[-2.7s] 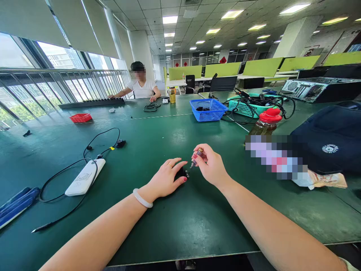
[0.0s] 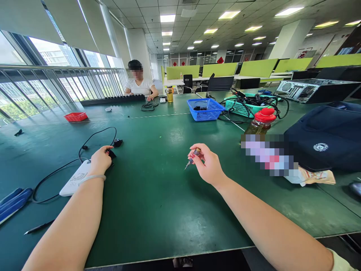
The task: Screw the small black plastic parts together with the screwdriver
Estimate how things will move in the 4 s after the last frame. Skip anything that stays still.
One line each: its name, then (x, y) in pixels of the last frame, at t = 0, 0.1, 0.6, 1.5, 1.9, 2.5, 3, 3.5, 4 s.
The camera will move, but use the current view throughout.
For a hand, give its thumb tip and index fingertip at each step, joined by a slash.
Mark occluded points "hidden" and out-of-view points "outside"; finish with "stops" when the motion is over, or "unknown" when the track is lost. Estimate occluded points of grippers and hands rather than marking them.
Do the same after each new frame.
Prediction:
left hand: (108, 152)/(113, 148) (108, 155)/(113, 149) (112, 156)/(116, 148) (107, 151)/(110, 145) (112, 148)/(110, 147) (114, 150)/(108, 149) (115, 151)/(110, 152) (117, 158)/(103, 162) (110, 157)/(106, 156)

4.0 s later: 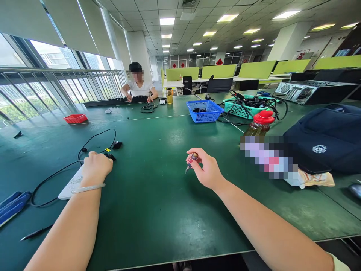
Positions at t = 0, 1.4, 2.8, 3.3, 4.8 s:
small screwdriver: (191, 162) (192, 162) (186, 165) (189, 166) (186, 174)
black plastic housing: (111, 157) (113, 157) (177, 171) stops
left hand: (110, 159)/(105, 158) (112, 160)/(109, 151) (178, 175)/(180, 169) stops
right hand: (190, 159)/(187, 155) (190, 160)/(187, 155) (185, 165)/(184, 166) (185, 166)/(186, 169) (174, 174)/(183, 179)

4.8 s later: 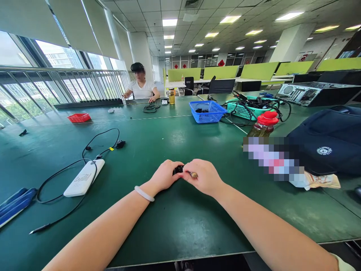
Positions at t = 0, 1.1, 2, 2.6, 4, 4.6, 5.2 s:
small screwdriver: (191, 173) (184, 177) (187, 167) (188, 163) (193, 159) (192, 160) (195, 162)
right hand: (179, 173)/(187, 178) (177, 180)/(175, 175) (185, 167)/(186, 168) (191, 164)/(181, 159) (195, 158)/(190, 154) (193, 160)/(188, 159) (199, 159)/(195, 155)

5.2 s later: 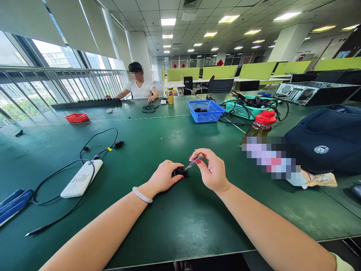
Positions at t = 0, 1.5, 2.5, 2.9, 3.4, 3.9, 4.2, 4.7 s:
small screwdriver: (193, 162) (198, 152) (195, 159) (187, 160) (194, 159) (202, 150) (198, 154) (202, 153)
black plastic housing: (180, 172) (180, 172) (179, 172) (179, 172) (179, 171) (177, 164) (166, 166) (153, 166)
left hand: (182, 176)/(184, 168) (181, 176)/(182, 158) (181, 178)/(184, 162) (180, 177)/(184, 162) (181, 176)/(186, 160) (176, 167)/(179, 158) (168, 165)/(168, 161) (180, 174)/(184, 171)
right hand: (197, 159)/(193, 155) (201, 147)/(203, 145) (199, 153)/(196, 148) (185, 163)/(184, 158) (194, 158)/(190, 156) (203, 149)/(203, 147) (196, 151)/(197, 150) (203, 147)/(204, 144)

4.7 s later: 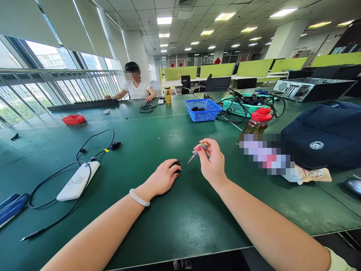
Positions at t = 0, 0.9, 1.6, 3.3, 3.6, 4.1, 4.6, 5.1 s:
black plastic housing: (149, 166) (126, 167) hidden (111, 161) (111, 157) (109, 158) (111, 157) hidden
small black plastic insert: (178, 163) (150, 156) hidden hidden hidden hidden hidden hidden
left hand: (176, 174)/(181, 171) (155, 161)/(157, 156) (120, 157)/(120, 153) (112, 161)/(113, 156) (110, 158)/(110, 152) (104, 170)/(101, 166) (108, 153)/(105, 154) (114, 153)/(112, 154)
right hand: (198, 147)/(199, 144) (196, 147)/(197, 144) (195, 148)/(195, 145) (194, 150)/(194, 146) (194, 149)/(194, 146) (194, 150)/(193, 147) stops

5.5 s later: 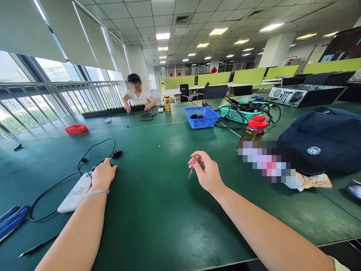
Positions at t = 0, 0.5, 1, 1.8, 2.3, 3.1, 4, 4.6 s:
small screwdriver: (193, 166) (194, 167) (195, 163) (183, 187) (188, 181) (189, 174) (179, 193) (192, 169)
left hand: (116, 164)/(110, 159) (112, 164)/(107, 160) (178, 182)/(182, 164) (176, 179)/(180, 171) (176, 176)/(179, 169) (176, 176)/(179, 170) stops
right hand: (193, 161)/(191, 158) (193, 160)/(191, 158) (197, 158)/(196, 155) (174, 188)/(176, 189) (178, 178)/(183, 188) (180, 171)/(184, 181) (167, 194)/(179, 196) (187, 159)/(189, 175)

